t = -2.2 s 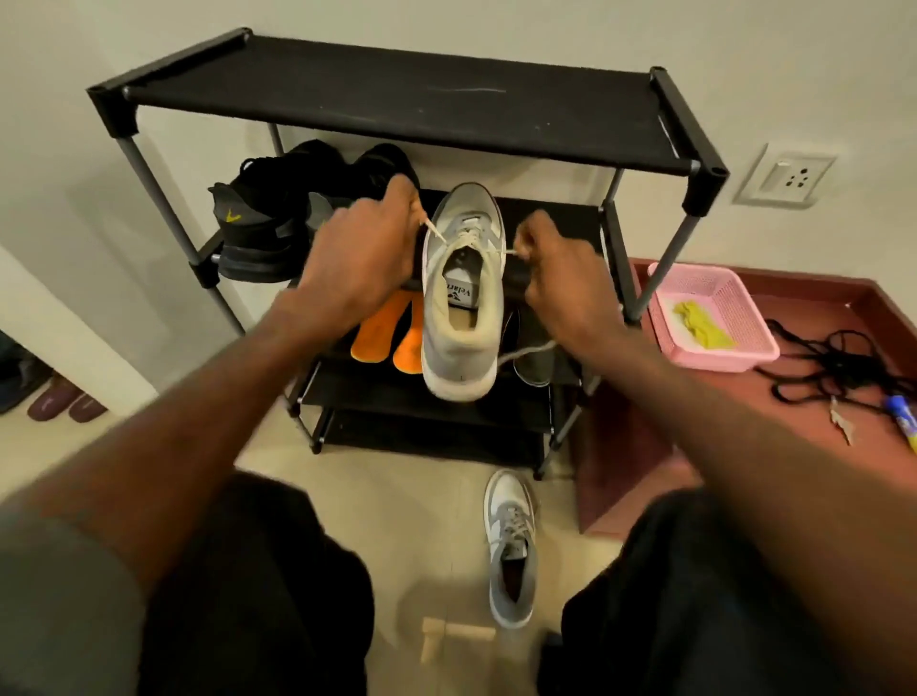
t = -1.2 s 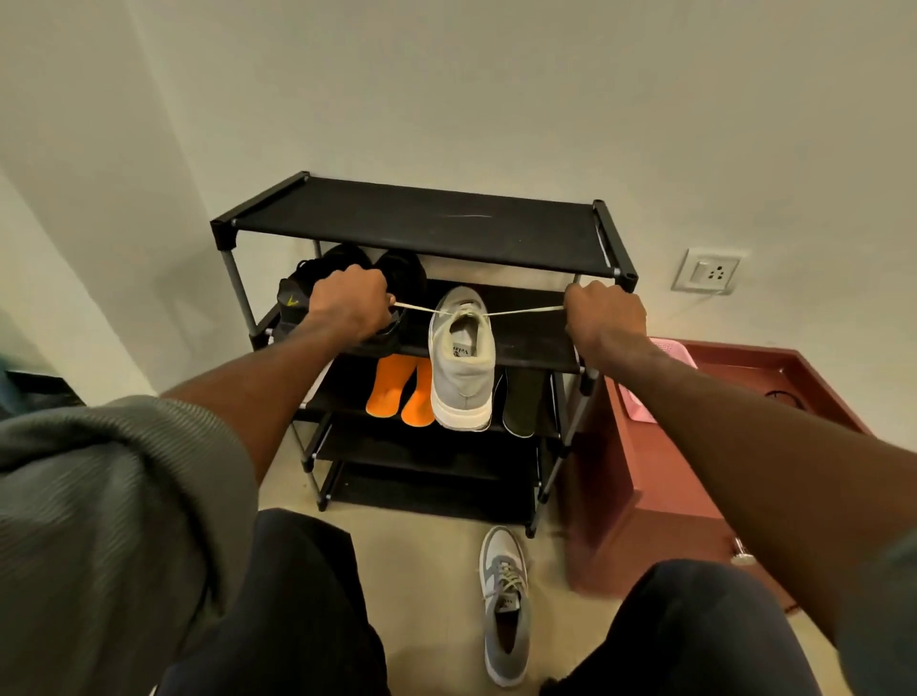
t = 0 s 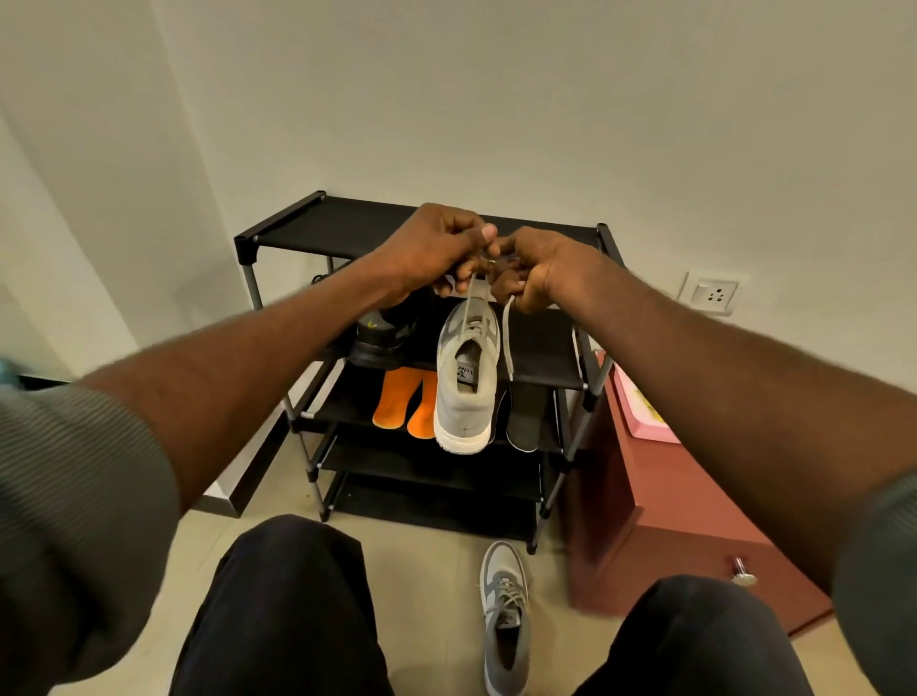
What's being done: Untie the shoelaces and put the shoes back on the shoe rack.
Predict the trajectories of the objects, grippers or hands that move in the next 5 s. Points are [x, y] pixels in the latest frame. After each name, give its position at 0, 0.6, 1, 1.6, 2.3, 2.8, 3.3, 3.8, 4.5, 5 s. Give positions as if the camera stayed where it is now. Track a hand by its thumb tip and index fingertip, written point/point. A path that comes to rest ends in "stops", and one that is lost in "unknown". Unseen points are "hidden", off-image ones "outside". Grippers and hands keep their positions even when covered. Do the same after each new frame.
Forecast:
grey and white sneaker: [466, 376] [465, 372] [492, 383] [485, 383] [486, 379] [489, 384] [488, 379] [491, 375] [488, 373] [487, 366]
left hand: [493, 228]/[491, 255] [492, 287]/[484, 304] [505, 318]/[509, 331] [493, 320]/[499, 325] [495, 317]/[500, 332] [483, 312]/[486, 330] [489, 314]/[491, 323] [479, 341]/[495, 330] [476, 336]/[490, 313] [484, 339]/[490, 345]
right hand: [494, 264]/[504, 255] [487, 264]/[493, 265] [517, 245]/[516, 257] [518, 157]/[512, 160] [503, 316]/[503, 309] [528, 347]/[506, 352] [491, 385]/[514, 342] [494, 370]/[510, 323] [485, 371]/[512, 303] [490, 361]/[516, 310]

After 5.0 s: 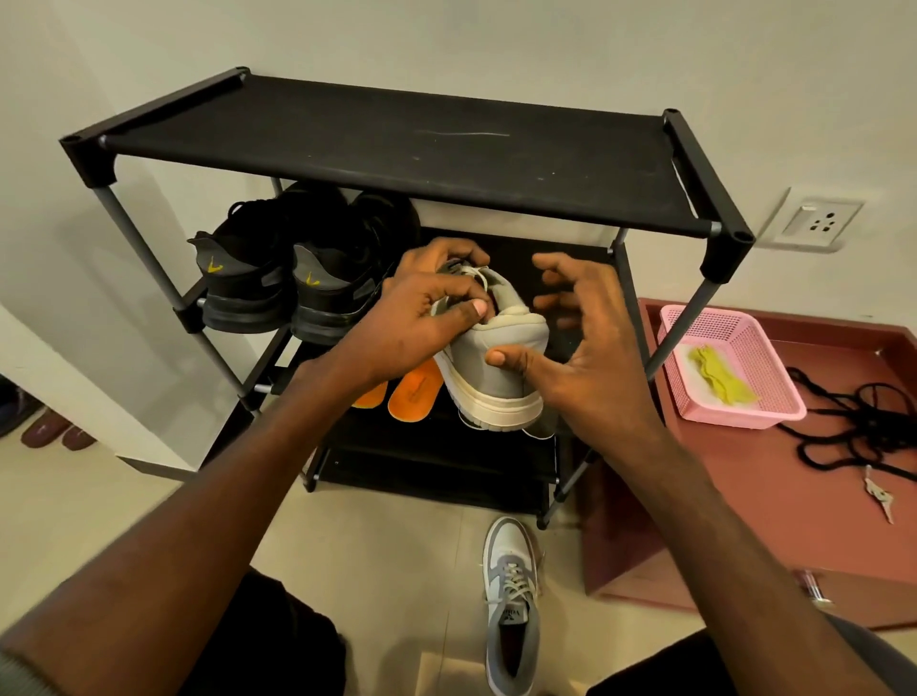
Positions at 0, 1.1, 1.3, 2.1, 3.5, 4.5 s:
grey and white sneaker: [487, 349] [461, 281] [444, 271] [439, 261] stops
grey and white sneaker: [510, 607] [510, 607] [510, 607] [510, 607] [484, 618] [545, 378]
left hand: [483, 306]/[493, 314] [405, 287]/[411, 286] [392, 288]/[402, 284] [489, 478]/[489, 472] [490, 583]/[477, 571] [500, 389]/[496, 374]
right hand: [490, 351]/[536, 260] [414, 319]/[458, 301] [403, 304]/[435, 281] [554, 459]/[543, 451] [523, 607]/[528, 574] [578, 384]/[601, 374]

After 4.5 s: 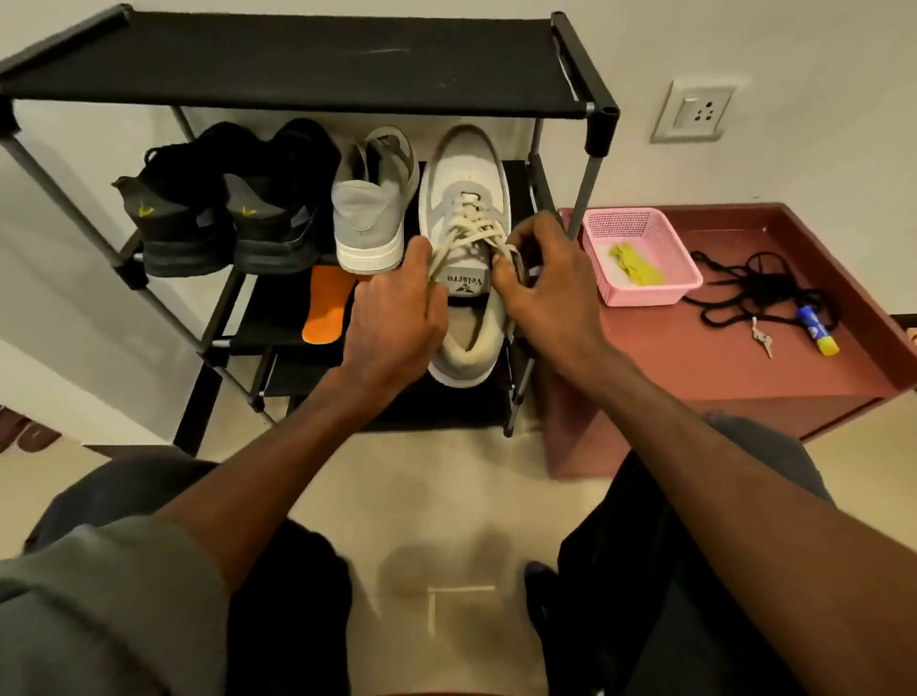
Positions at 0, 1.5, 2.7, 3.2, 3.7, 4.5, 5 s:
grey and white sneaker: [466, 255] [453, 241] stops
left hand: [431, 274]/[427, 265] [427, 202]/[432, 183] [416, 201]/[426, 192] [428, 214]/[438, 200] [419, 211]/[427, 203] [406, 209]/[417, 212] [427, 224]/[438, 207]
right hand: [496, 259]/[513, 248] [470, 207]/[457, 191] [479, 209]/[472, 193] [466, 223]/[454, 203] [477, 216]/[469, 193] [482, 210]/[471, 210] [468, 234]/[460, 217]

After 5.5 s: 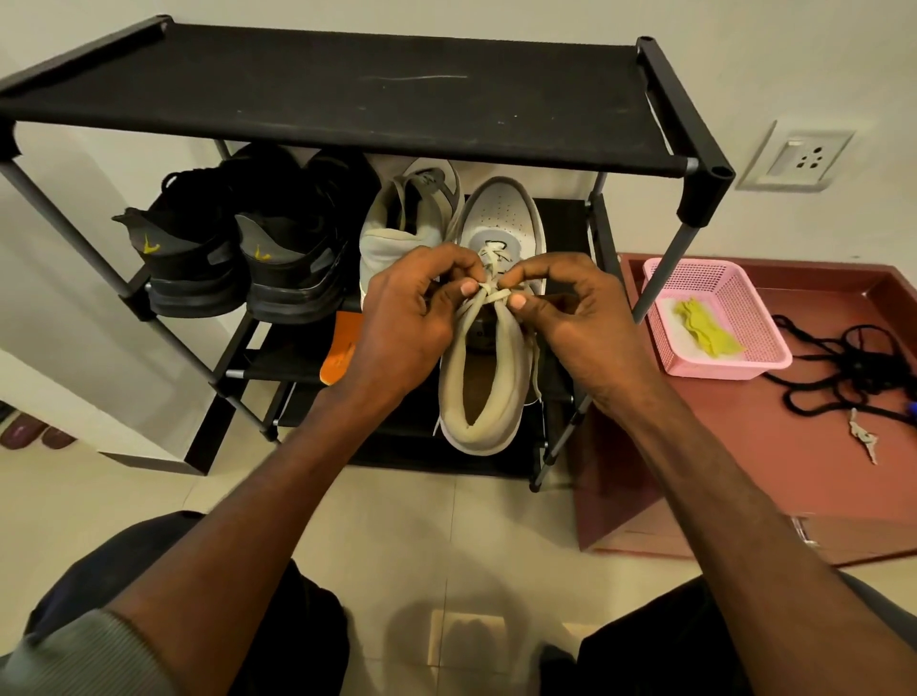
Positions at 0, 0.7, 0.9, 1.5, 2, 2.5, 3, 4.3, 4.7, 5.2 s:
left hand: [466, 281]/[479, 272] [473, 281]/[479, 241] [470, 273]/[471, 261] [468, 273]/[466, 248] [457, 261]/[458, 259] [457, 261]/[451, 249] [451, 258]/[457, 263] [412, 260]/[416, 260] [432, 255]/[416, 238] [490, 308]/[479, 267]
right hand: [511, 295]/[506, 273] [545, 266]/[536, 258] [521, 285]/[517, 263] [531, 281]/[531, 256] [545, 280]/[527, 272] [540, 285]/[561, 249] [528, 301]/[577, 240] [581, 279]/[568, 271] [523, 279]/[538, 250] [501, 306]/[526, 241]

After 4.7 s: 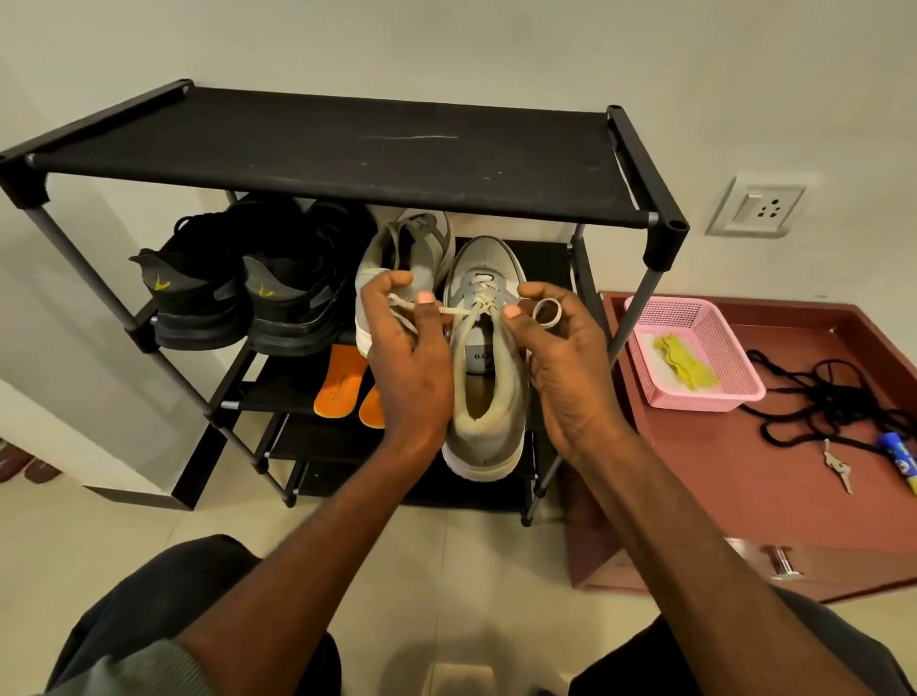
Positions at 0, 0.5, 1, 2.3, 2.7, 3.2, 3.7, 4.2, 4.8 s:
grey and white sneaker: [487, 356] [486, 356] [492, 348] [487, 351] [485, 355] [490, 362] [528, 378] [515, 391] [542, 398]
left hand: [423, 294]/[409, 279] [477, 343]/[466, 305] [486, 331]/[479, 288] [456, 299]/[449, 310] [451, 265]/[434, 265] [394, 247]/[376, 263] [432, 228]/[415, 234] [551, 139]/[554, 160] [567, 308]/[581, 319]
right hand: [507, 317]/[521, 290] [487, 341]/[509, 282] [509, 327]/[519, 291] [526, 324]/[522, 326] [539, 336]/[545, 306] [641, 306]/[652, 314] [665, 291]/[677, 298] [571, 196]/[596, 191] [607, 211]/[594, 227]

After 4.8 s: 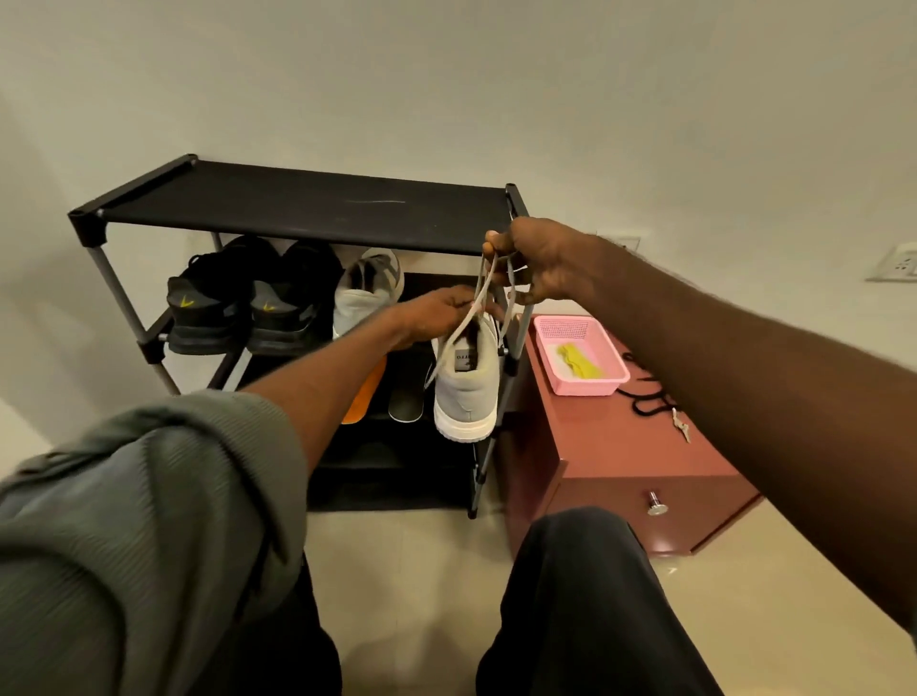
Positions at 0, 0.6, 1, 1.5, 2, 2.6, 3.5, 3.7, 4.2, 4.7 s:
grey and white sneaker: [467, 366] [471, 358] [468, 356] [470, 356] [465, 350] [460, 338] [440, 303] [425, 302] stops
left hand: [480, 309]/[491, 317] [477, 284]/[482, 314] [474, 295]/[486, 309] [470, 286]/[483, 294] [447, 338]/[475, 323] [422, 327]/[456, 295] [388, 311]/[377, 280] [374, 326]/[353, 281] [385, 328]/[363, 289] [387, 333]/[365, 286]
right hand: [495, 248]/[486, 256] [490, 168]/[473, 180] [461, 317]/[471, 311] [488, 311]/[495, 300] [452, 394]/[489, 306] [448, 365]/[481, 306] [422, 330]/[444, 307] [407, 330]/[430, 305] [407, 330]/[429, 298] [413, 333]/[443, 290]

